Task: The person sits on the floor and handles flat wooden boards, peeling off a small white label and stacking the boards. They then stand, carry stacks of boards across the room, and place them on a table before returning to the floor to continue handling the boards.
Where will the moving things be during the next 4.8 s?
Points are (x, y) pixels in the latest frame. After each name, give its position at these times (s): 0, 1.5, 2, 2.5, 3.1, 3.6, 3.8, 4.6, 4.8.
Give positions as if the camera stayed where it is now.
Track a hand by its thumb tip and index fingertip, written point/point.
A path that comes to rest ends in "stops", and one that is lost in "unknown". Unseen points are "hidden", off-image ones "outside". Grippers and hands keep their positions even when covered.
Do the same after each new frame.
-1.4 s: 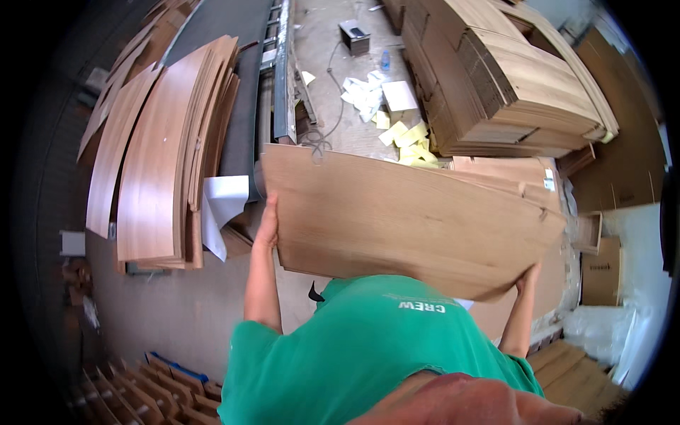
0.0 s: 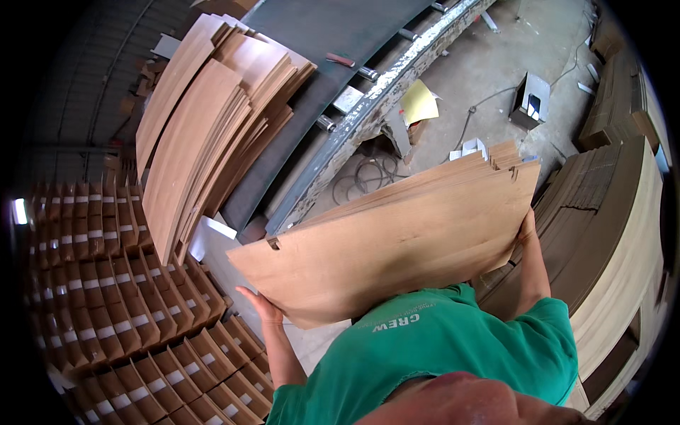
stack of notched wooden boards: (393, 242) (434, 181) (416, 156) (417, 158) (411, 159) stops
left hand: (243, 284)/(260, 268) (349, 238)/(356, 236) (337, 211)/(340, 207) (358, 203)/(355, 203) (358, 233)/(360, 240) (371, 278)/(375, 282) (379, 267)/(383, 268) (388, 329)/(393, 325) (357, 336)/(362, 332)
right hand: (523, 196)/(511, 194) (500, 130)/(494, 132) (475, 113)/(470, 113) (466, 115)/(464, 114) (467, 202)/(464, 209) (481, 284)/(480, 289) (498, 241)/(498, 247) (370, 194)/(374, 194) (345, 223)/(350, 222)

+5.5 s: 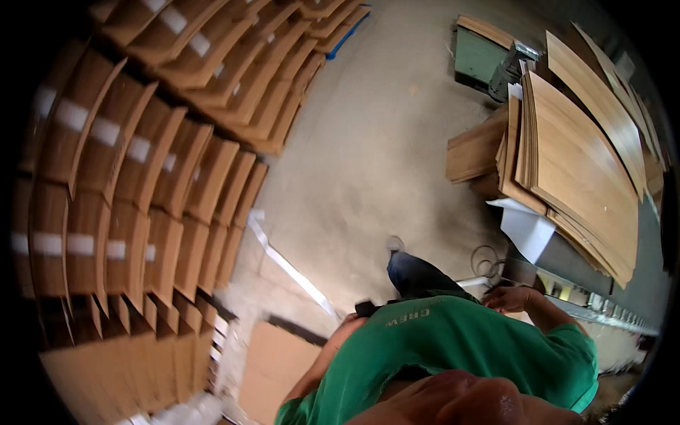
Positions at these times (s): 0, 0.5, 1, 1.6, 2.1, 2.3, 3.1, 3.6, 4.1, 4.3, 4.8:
left hand: (369, 315)/(376, 314) (292, 155)/(296, 170) (287, 61)/(288, 75) (311, 17)/(311, 25) (329, 38)/(324, 41) (366, 15)/(361, 16) outside (448, 1)/(447, 2) (452, 20)/(449, 24) (456, 22)/(451, 26) (464, 23)/(460, 25)
right hand: (485, 311)/(481, 315) (373, 175)/(371, 180) (341, 64)/(340, 73) (376, 29)/(380, 35) (418, 57)/(422, 62) (420, 37)/(423, 43) (449, 12)/(448, 16) (494, 12)/(493, 14) (514, 59)/(519, 64) (518, 62)/(524, 68) (525, 54)/(527, 61)

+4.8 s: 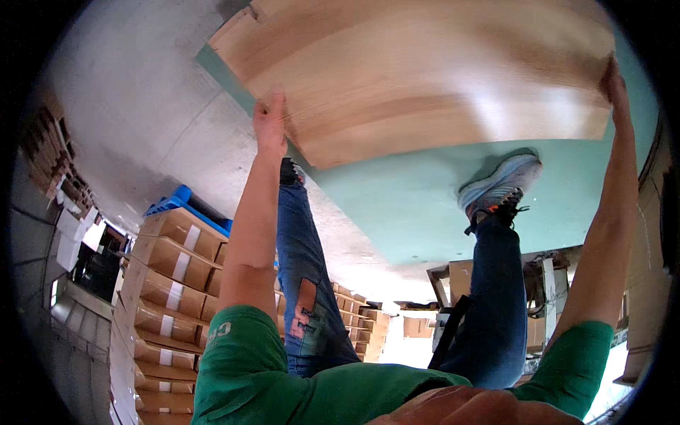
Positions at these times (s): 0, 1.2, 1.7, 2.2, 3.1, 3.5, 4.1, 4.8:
stack of notched wooden boards: (425, 76) (347, 104) (333, 141) outside (301, 378) (319, 362) (346, 362) (376, 360)
left hand: (276, 91)/(275, 94) (195, 142)/(216, 134) (168, 171)/(191, 154) (90, 319)/(101, 275) (248, 417)/(252, 386) (355, 394)/(364, 374) (384, 376)/(388, 361) (406, 364)/(409, 353)
right hand: (609, 57)/(605, 56) (538, 76)/(537, 79) (561, 113)/(544, 124) outside/(479, 414) (321, 370)/(327, 355) (294, 349)/(299, 336) (301, 348)/(301, 339) (333, 351)/(334, 344)

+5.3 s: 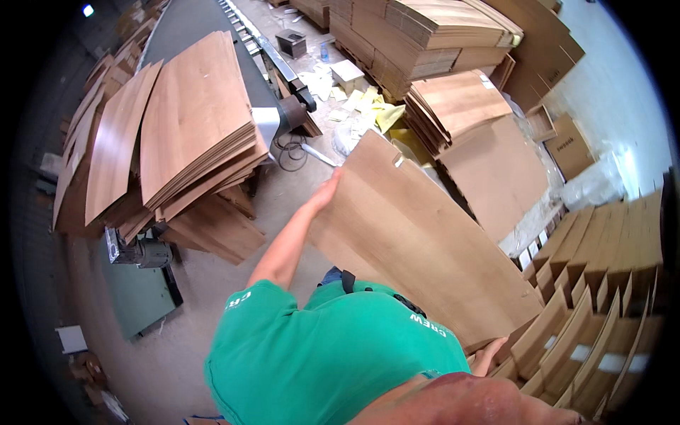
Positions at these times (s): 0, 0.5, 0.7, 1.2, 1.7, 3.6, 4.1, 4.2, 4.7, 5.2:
stack of notched wooden boards: (420, 244) (413, 166) (398, 145) (365, 110) (330, 90) (309, 55) (310, 80) (310, 85) (306, 110) (295, 111)
left hand: (336, 169)/(341, 180) (297, 134)/(304, 134) (292, 149)/(294, 151) (305, 168)/(304, 171) (320, 125)/(312, 134) (315, 67)/(313, 75) (315, 105)/(311, 110) (315, 109)/(311, 115) (333, 136)/(329, 142) (316, 131)/(313, 137)
right hand: (514, 334)/(510, 332) (522, 177)/(519, 178) (491, 118)/(486, 119) (412, 41)/(406, 45) (350, 26)/(347, 32) (285, 25)/(284, 30) (287, 47)/(285, 50) (288, 50)/(286, 54) (282, 70)/(280, 73) (281, 68)/(281, 71)

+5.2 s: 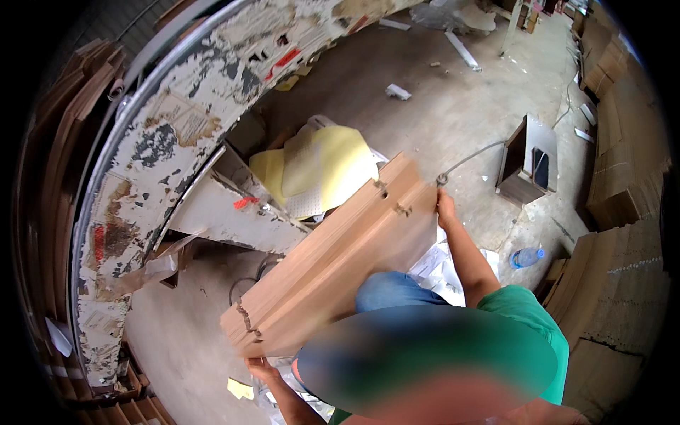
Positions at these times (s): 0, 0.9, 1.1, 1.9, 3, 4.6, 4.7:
stack of notched wooden boards: (345, 271) (326, 277) stops
yellow backing paper sheet: outside outside outside (386, 418) (372, 422) outside outside
left hand: (243, 357)/(245, 347) (252, 374)/(252, 370) (311, 402)/(312, 398) (365, 410)/(367, 408) (382, 398)/(362, 397) (325, 407)/(314, 412) (326, 411)/(322, 416)
right hand: (439, 191)/(431, 195) (375, 233)/(375, 231) (375, 287)/(373, 286) (379, 315)/(371, 308) (370, 309)/(365, 298) (405, 290)/(398, 286) (404, 292)/(398, 287)

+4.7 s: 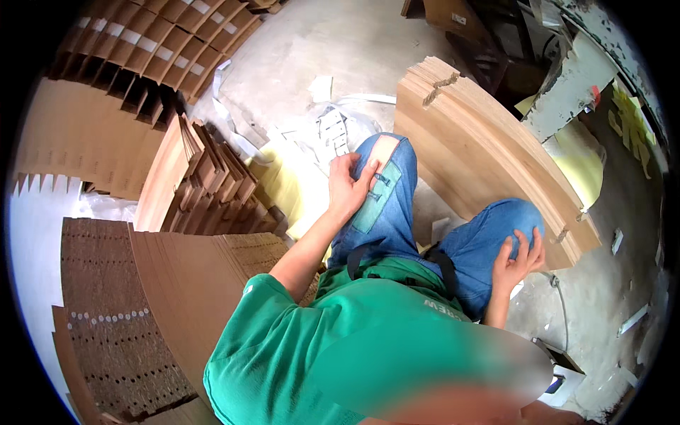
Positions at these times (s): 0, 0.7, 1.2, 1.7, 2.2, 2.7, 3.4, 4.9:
small white label: hidden hidden (461, 322) (465, 305) (590, 262) (593, 247) hidden hidden
left hand: (374, 164)/(358, 161) (316, 137)/(319, 161) (347, 112)/(359, 120) (360, 169)/(342, 179) (365, 233)/(346, 224) (397, 208)/(380, 205) (395, 181)/(380, 184) (469, 291)/(466, 281)
right hand: (512, 240)/(518, 233) (522, 280)/(518, 277) (461, 322)/(459, 323) (465, 308)/(463, 308) (591, 256)/(591, 253) (595, 255)/(598, 252) (654, 179)/(658, 175) unknown

